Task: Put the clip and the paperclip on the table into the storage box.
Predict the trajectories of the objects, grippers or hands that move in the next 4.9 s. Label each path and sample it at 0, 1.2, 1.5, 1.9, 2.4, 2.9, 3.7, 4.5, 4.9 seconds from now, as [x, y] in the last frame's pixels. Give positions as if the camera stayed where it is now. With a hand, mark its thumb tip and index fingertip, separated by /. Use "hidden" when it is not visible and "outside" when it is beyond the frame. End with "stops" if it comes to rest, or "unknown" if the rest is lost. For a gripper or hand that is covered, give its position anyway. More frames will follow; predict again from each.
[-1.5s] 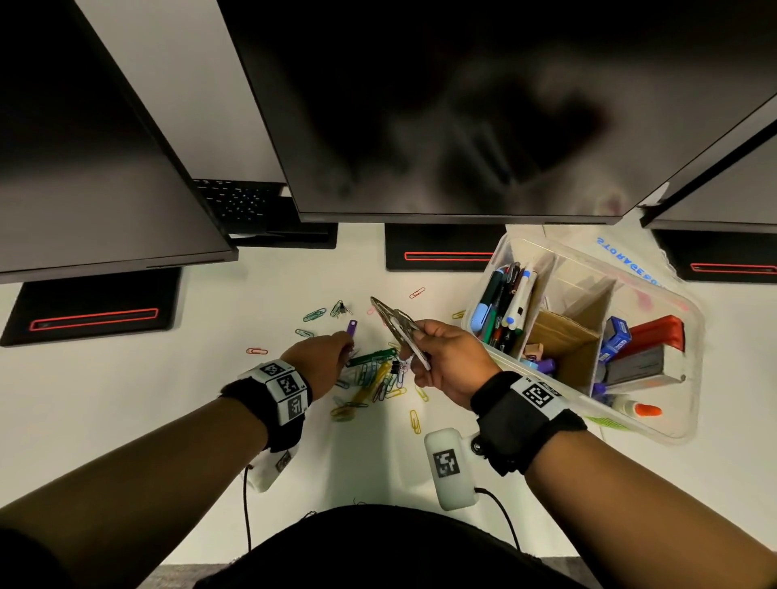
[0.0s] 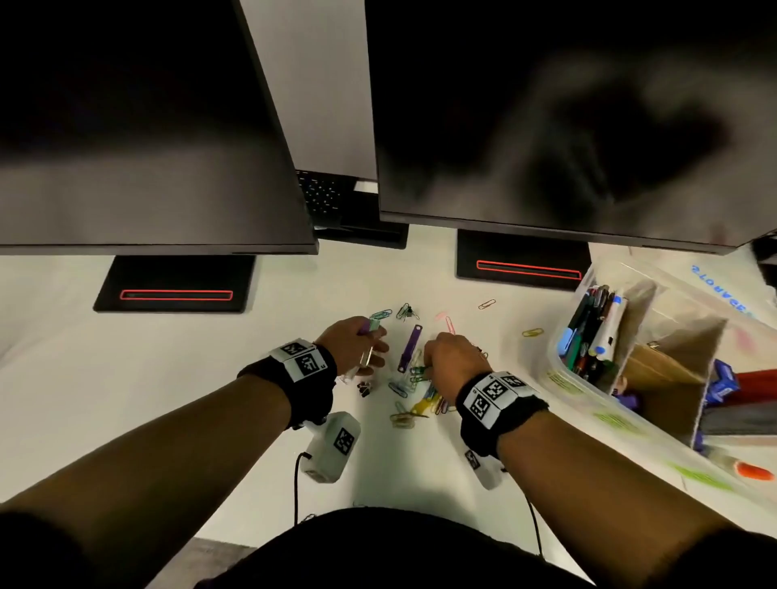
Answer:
long purple clip: [410, 347] [434, 333] [480, 338] [642, 311] [514, 351] [479, 399] [477, 351] hidden hidden
long yellow clip: [425, 404] [425, 404] [425, 404] [425, 404] [425, 404] [430, 366] [380, 358] [603, 316] [684, 330]
long silver metal clips: [367, 352] [378, 348] [381, 320] [438, 317] [425, 344] [411, 371] [368, 349] hidden hidden
long green clip: [421, 372] [474, 340] [492, 329] [672, 312] [546, 350] [500, 399] hidden [712, 322] hidden
left hand: [379, 332]/[386, 336] [376, 352]/[374, 349] [380, 326]/[375, 329] [439, 315]/[432, 325] [429, 392]/[421, 384] [420, 383]/[410, 392] [379, 375]/[393, 362] [599, 336]/[579, 349] [686, 331]/[648, 334]
right hand: [432, 365]/[431, 361] [441, 339]/[447, 348] [480, 333]/[488, 352] [647, 313]/[639, 332] [526, 347]/[534, 367] [476, 396]/[509, 426] [484, 363]/[486, 337] [675, 333]/[676, 342] [704, 433]/[696, 413]

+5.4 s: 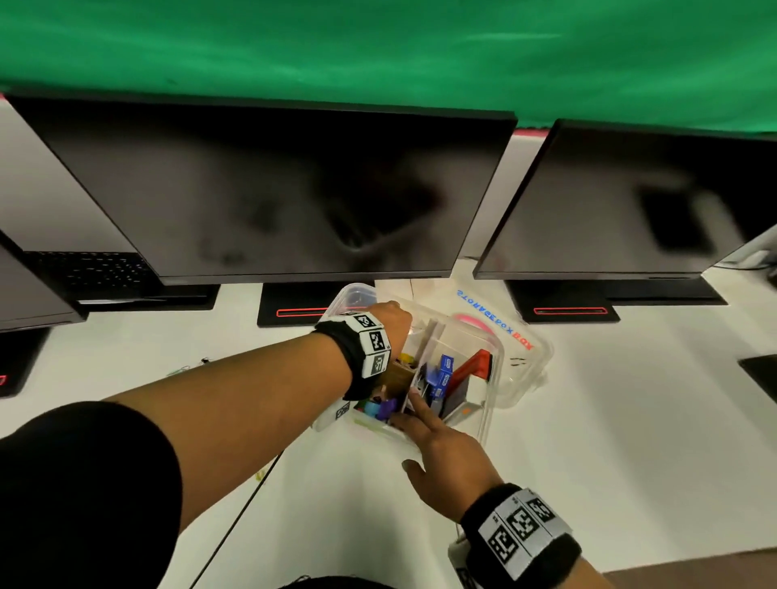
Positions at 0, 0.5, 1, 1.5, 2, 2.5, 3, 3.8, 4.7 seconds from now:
bunch of colored paperclips and small clips: [248, 437] [248, 437] [248, 437] [248, 437] [248, 437] [248, 437] [227, 437] [212, 436] [222, 433]
left hand: [398, 347]/[402, 329] [381, 327]/[408, 314] [226, 357]/[240, 333] [97, 454]/[125, 393] [156, 414]/[170, 392] [202, 384]/[202, 345] [183, 408]/[207, 383] [147, 433]/[167, 424] [201, 444]/[209, 418]
right hand: [403, 457]/[385, 408] [400, 458]/[384, 410] [271, 422]/[272, 397] [203, 505]/[242, 425] [219, 395]/[240, 370] [250, 357]/[288, 332] [222, 362]/[251, 336] [219, 396]/[232, 367] [204, 441]/[211, 424]

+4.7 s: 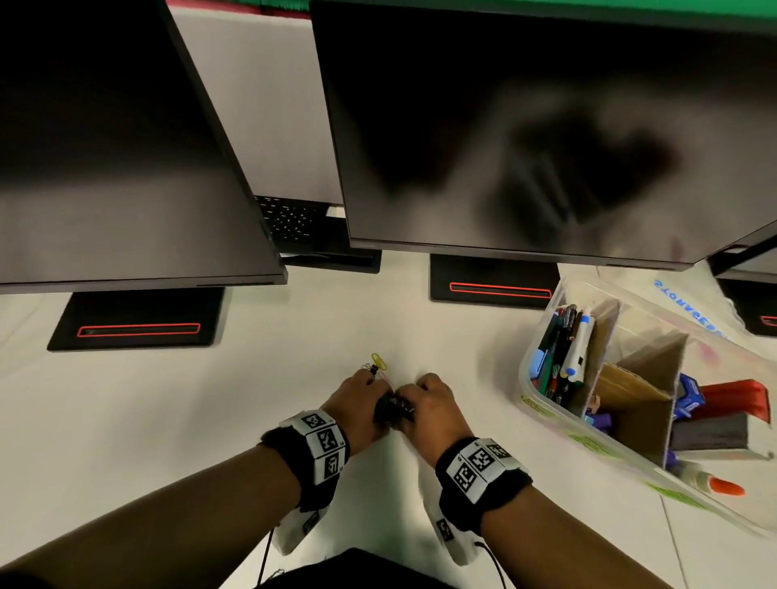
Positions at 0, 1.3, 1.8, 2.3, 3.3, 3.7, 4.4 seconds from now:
bunch of colored paperclips and small clips: [392, 408] [606, 338] [652, 331] [646, 367] [646, 367] [385, 400] [387, 410]
left hand: [392, 426]/[391, 397] [622, 357]/[624, 336] [660, 341]/[660, 322] [625, 313]/[630, 317] [353, 405]/[346, 352] [374, 428]/[368, 369] [369, 415]/[382, 372]
right hand: [393, 423]/[394, 404] [640, 352]/[614, 350] [684, 347]/[658, 341] [684, 345]/[656, 328] [427, 451]/[455, 367] [391, 422]/[404, 379] [390, 422]/[388, 382]

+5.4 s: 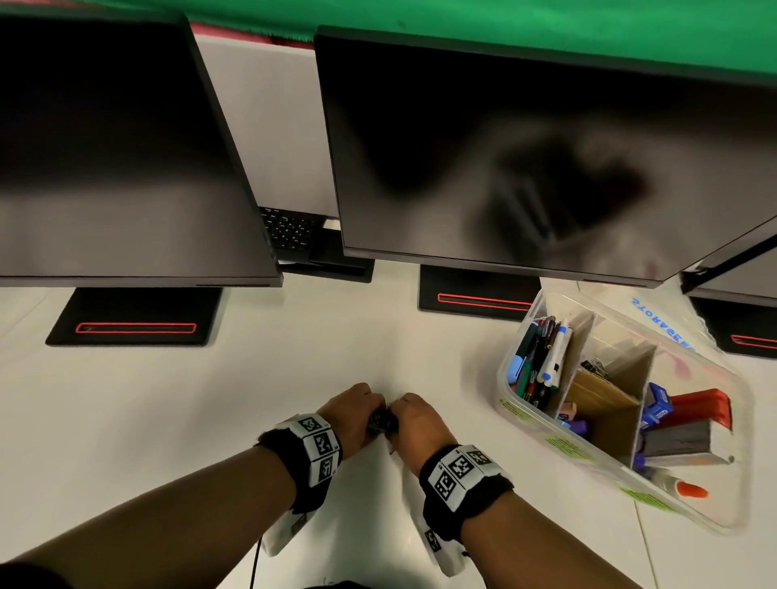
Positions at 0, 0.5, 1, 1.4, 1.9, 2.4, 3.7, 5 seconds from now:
clear plastic storage box: [622, 403] [622, 403] [568, 375] [535, 359] stops
bunch of colored paperclips and small clips: [382, 420] [390, 425] [392, 430] [385, 431] [392, 433] [403, 398] [530, 335] [382, 425]
left hand: [382, 423]/[382, 411] [379, 429]/[385, 389] [371, 440]/[383, 395] [370, 438]/[378, 387] [391, 433]/[391, 425] [404, 398]/[407, 390] [521, 311]/[531, 302] [383, 431]/[377, 412]
right hand: [393, 422]/[390, 420] [481, 370]/[507, 326] [443, 362]/[463, 317] [404, 387]/[396, 362] [391, 437]/[396, 427] [414, 394]/[411, 399] [564, 331]/[543, 318] [384, 432]/[386, 422]

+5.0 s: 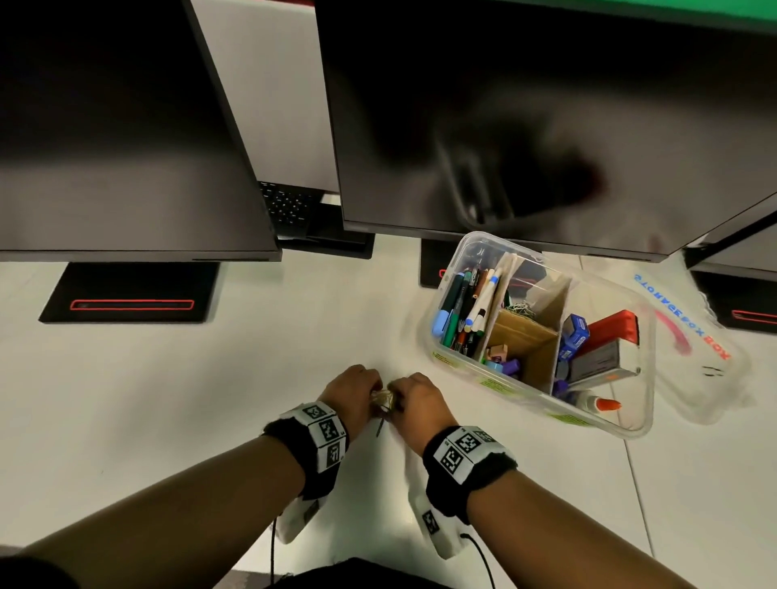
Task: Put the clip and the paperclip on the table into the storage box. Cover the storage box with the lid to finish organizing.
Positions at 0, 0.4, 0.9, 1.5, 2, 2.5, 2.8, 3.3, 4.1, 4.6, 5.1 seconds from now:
clear plastic storage box: [539, 334] [539, 334] [539, 334] [539, 334] [539, 334] [539, 334] [539, 334] [539, 334] [546, 334] [582, 348] [589, 369]
bunch of colored paperclips and small clips: [384, 400] [384, 406] [385, 403] [383, 409] [391, 412] [555, 289] [532, 298] [518, 314] stops
left hand: [385, 405]/[378, 387] [391, 442]/[380, 381] [380, 395]/[379, 395] [382, 399]/[373, 402] [370, 410]/[370, 405] [372, 412]/[370, 405] [368, 411]/[370, 407] [386, 323]/[381, 323] [520, 304]/[518, 297] [464, 328]/[467, 289] [444, 337]/[445, 302]
right hand: [386, 406]/[388, 397] [385, 429]/[381, 388] [388, 400]/[386, 394] [390, 439]/[389, 430] [410, 412]/[407, 414] [550, 291]/[560, 290] [537, 293]/[542, 285] [558, 329]/[554, 327] [612, 388]/[629, 338] [647, 375]/[665, 347] [674, 416]/[665, 395]

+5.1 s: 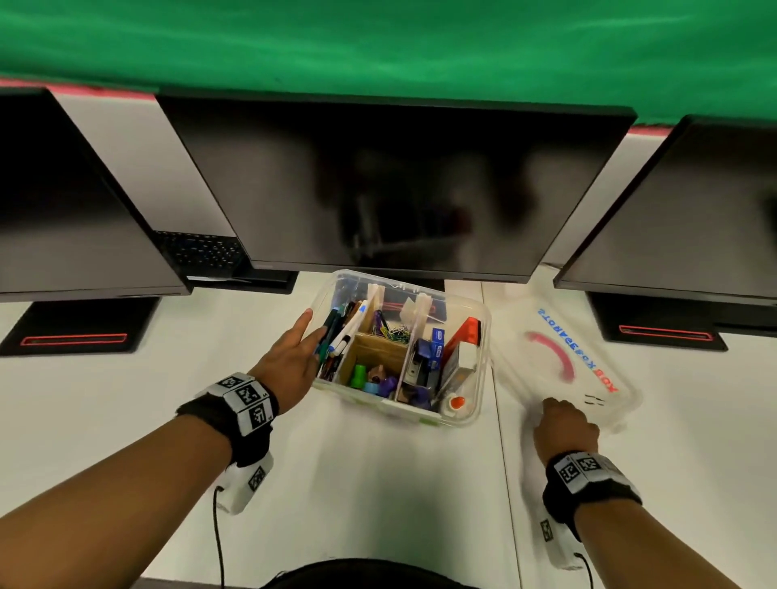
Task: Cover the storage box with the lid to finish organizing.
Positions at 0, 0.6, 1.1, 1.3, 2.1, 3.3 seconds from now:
clear lid with pink handle: [565, 361] [536, 301] [400, 324] [386, 325] [387, 352] [377, 352]
left hand: [316, 350]/[323, 322] [304, 371]/[316, 326] [302, 307]/[298, 280] [287, 316]/[281, 307] [291, 351]/[277, 334] [366, 432]/[364, 349]
right hand: [548, 421]/[546, 404] [619, 300]/[612, 284] [504, 278]/[500, 280] [478, 303]/[480, 306] [469, 361]/[484, 339] [377, 347]/[402, 302]

